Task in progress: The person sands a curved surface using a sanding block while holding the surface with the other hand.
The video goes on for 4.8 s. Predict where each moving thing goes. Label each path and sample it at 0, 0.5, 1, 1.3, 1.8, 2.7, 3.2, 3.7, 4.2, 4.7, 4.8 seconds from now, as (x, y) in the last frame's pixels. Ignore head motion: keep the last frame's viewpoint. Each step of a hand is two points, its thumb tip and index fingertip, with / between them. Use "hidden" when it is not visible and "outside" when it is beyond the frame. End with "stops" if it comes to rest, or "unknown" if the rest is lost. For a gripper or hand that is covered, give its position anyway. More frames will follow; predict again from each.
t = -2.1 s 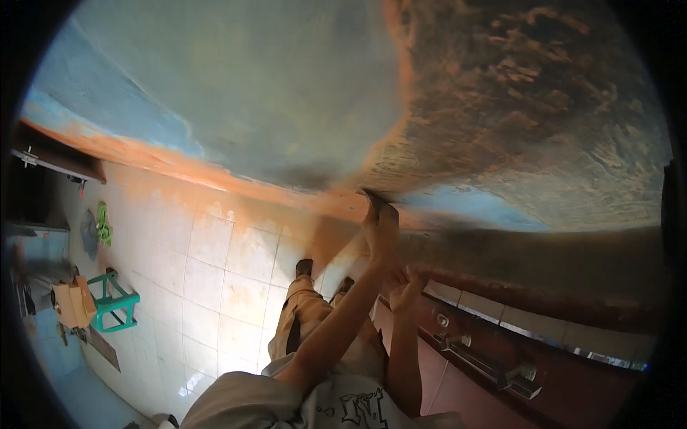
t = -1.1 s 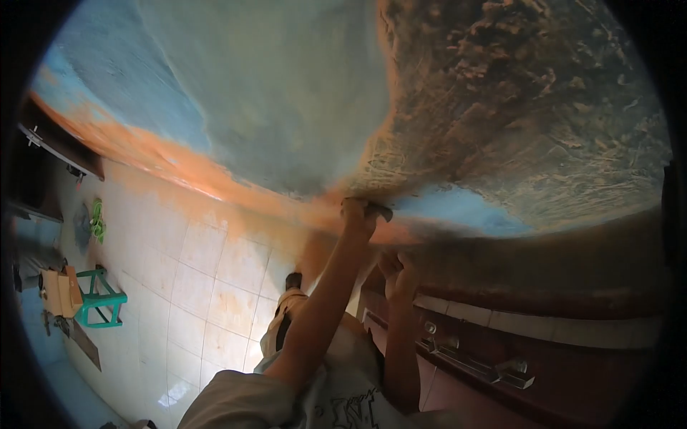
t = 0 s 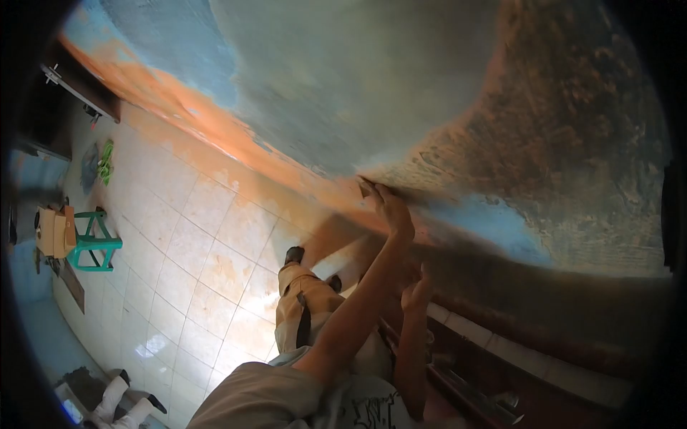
folded sheet of sandpaper: (371, 187) (395, 194) (393, 197) (412, 197) (402, 195) (402, 201) (418, 197) (419, 197) (412, 200) (428, 198) (429, 198)
left hand: (379, 185)/(374, 184) (391, 188)/(401, 185) (385, 192)/(395, 187) (399, 198)/(416, 186) (416, 208)/(414, 198) (406, 218)/(414, 200) (422, 211)/(438, 197) (414, 216)/(434, 202) (412, 212)/(427, 198) (428, 216)/(442, 199) (423, 219)/(439, 201)
right hand: (423, 264)/(412, 260) (415, 268)/(403, 267) (415, 271)/(400, 269) (419, 277)/(406, 272) (421, 273)/(411, 268) (418, 270)/(401, 269) (415, 266)/(400, 265) (407, 271)/(390, 270) stops

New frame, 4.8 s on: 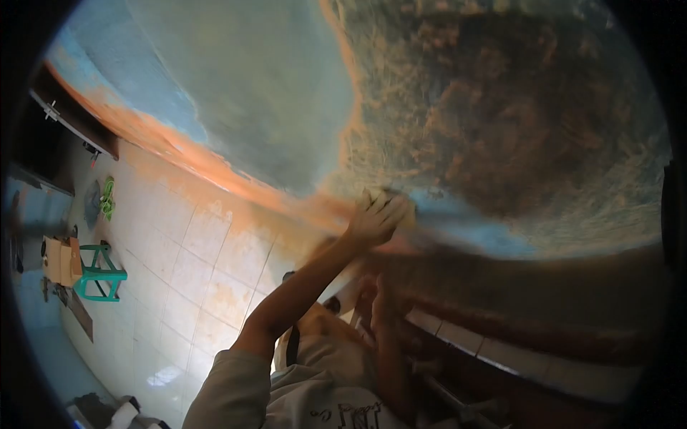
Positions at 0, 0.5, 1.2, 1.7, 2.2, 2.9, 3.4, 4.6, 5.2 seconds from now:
folded sheet of sandpaper: (390, 205) (375, 211) (369, 211) (382, 201) (363, 214) (347, 202) (348, 198) (353, 223) (360, 211)
left hand: (388, 227)/(399, 206) (382, 226)/(392, 206) (376, 225)/(381, 205) (393, 218)/(387, 195) (365, 202)/(357, 200) (335, 190)/(350, 190) (336, 191)/(343, 189) (337, 210)/(344, 210) (231, 58)/(208, 12)
right hand: (384, 278)/(367, 277) (386, 277)/(370, 277) (388, 277)/(371, 278) (386, 280)/(369, 281) (391, 283)/(374, 283) (383, 277)/(366, 278) (378, 276)/(360, 277) (373, 220)/(363, 217) (375, 212)/(369, 205)

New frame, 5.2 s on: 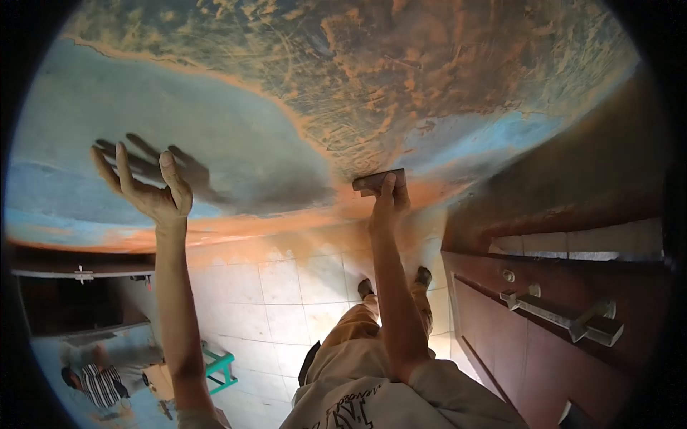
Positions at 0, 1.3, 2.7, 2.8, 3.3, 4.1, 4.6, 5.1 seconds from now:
folded sheet of sandpaper: (379, 183) (369, 172) (361, 182) (366, 187) (374, 180) (404, 156) (406, 181) (381, 182)
left hand: (164, 153)/(119, 142) (179, 157)/(132, 135) (182, 160)/(133, 138) (182, 153)/(133, 132) (181, 157)/(132, 136) stops
right hand: (391, 176)/(384, 173) (394, 172)/(389, 174) (373, 186)/(369, 186) (375, 188)/(373, 188) (380, 181)/(377, 183) (398, 158)/(395, 160) (430, 181)/(420, 169) (413, 180)/(406, 173)

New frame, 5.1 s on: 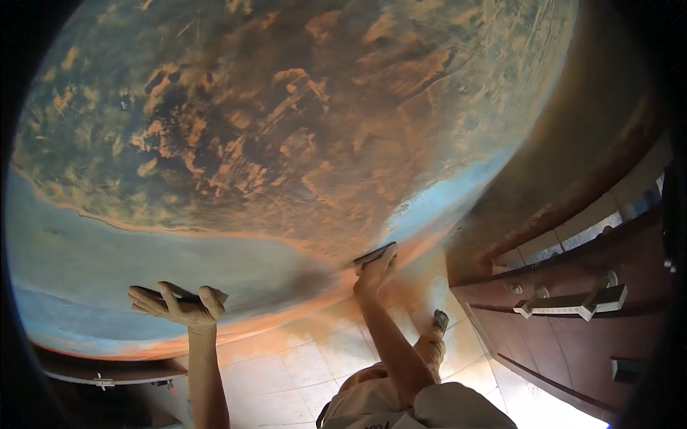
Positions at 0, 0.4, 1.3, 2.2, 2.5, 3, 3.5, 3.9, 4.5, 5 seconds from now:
folded sheet of sandpaper: (375, 255) (397, 243) (392, 248) (388, 253) (395, 248) (389, 245) (404, 240) (402, 242) (401, 238) (408, 238)
right hand: (403, 244)/(394, 239) (416, 240)/(400, 233) (415, 238)/(404, 239) (411, 248)/(397, 246) (413, 241)/(399, 238) (418, 237)/(401, 236) (430, 233)/(416, 232) (425, 237)/(407, 235) (430, 234)/(415, 233) (429, 231)/(415, 231)

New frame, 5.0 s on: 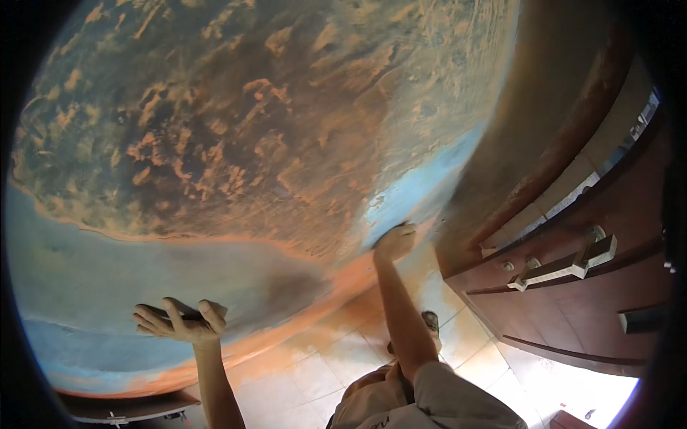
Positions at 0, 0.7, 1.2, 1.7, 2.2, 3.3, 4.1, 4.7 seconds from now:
folded sheet of sandpaper: (392, 233) (391, 231) (381, 234) (388, 237) (357, 249) (351, 247) (322, 247) (276, 233)
right hand: (411, 223)/(398, 225) (415, 222)/(401, 224) (406, 224)/(393, 223) (407, 229)/(393, 231) (387, 236)/(375, 239) (372, 234)/(366, 234) (301, 258)/(310, 252) (254, 258)/(258, 254)

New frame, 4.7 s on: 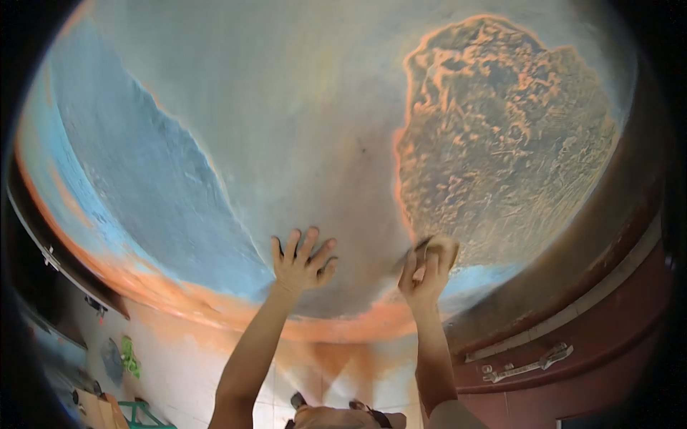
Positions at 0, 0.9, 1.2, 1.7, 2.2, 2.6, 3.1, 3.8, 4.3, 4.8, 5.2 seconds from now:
folded sheet of sandpaper: (437, 249) (422, 255) (427, 257) (426, 257) (431, 246) (431, 236) (433, 239) (433, 241) (426, 244) (424, 243) (430, 235)
right hand: (411, 254)/(418, 253) (415, 257)/(415, 254) (417, 255)/(415, 254) (413, 259)/(412, 259) (422, 249)/(420, 245) (421, 242)/(419, 233) (416, 242)/(419, 234) (416, 245)/(417, 242) (417, 239)/(415, 235) (414, 241)/(410, 242) (412, 238)/(409, 235)

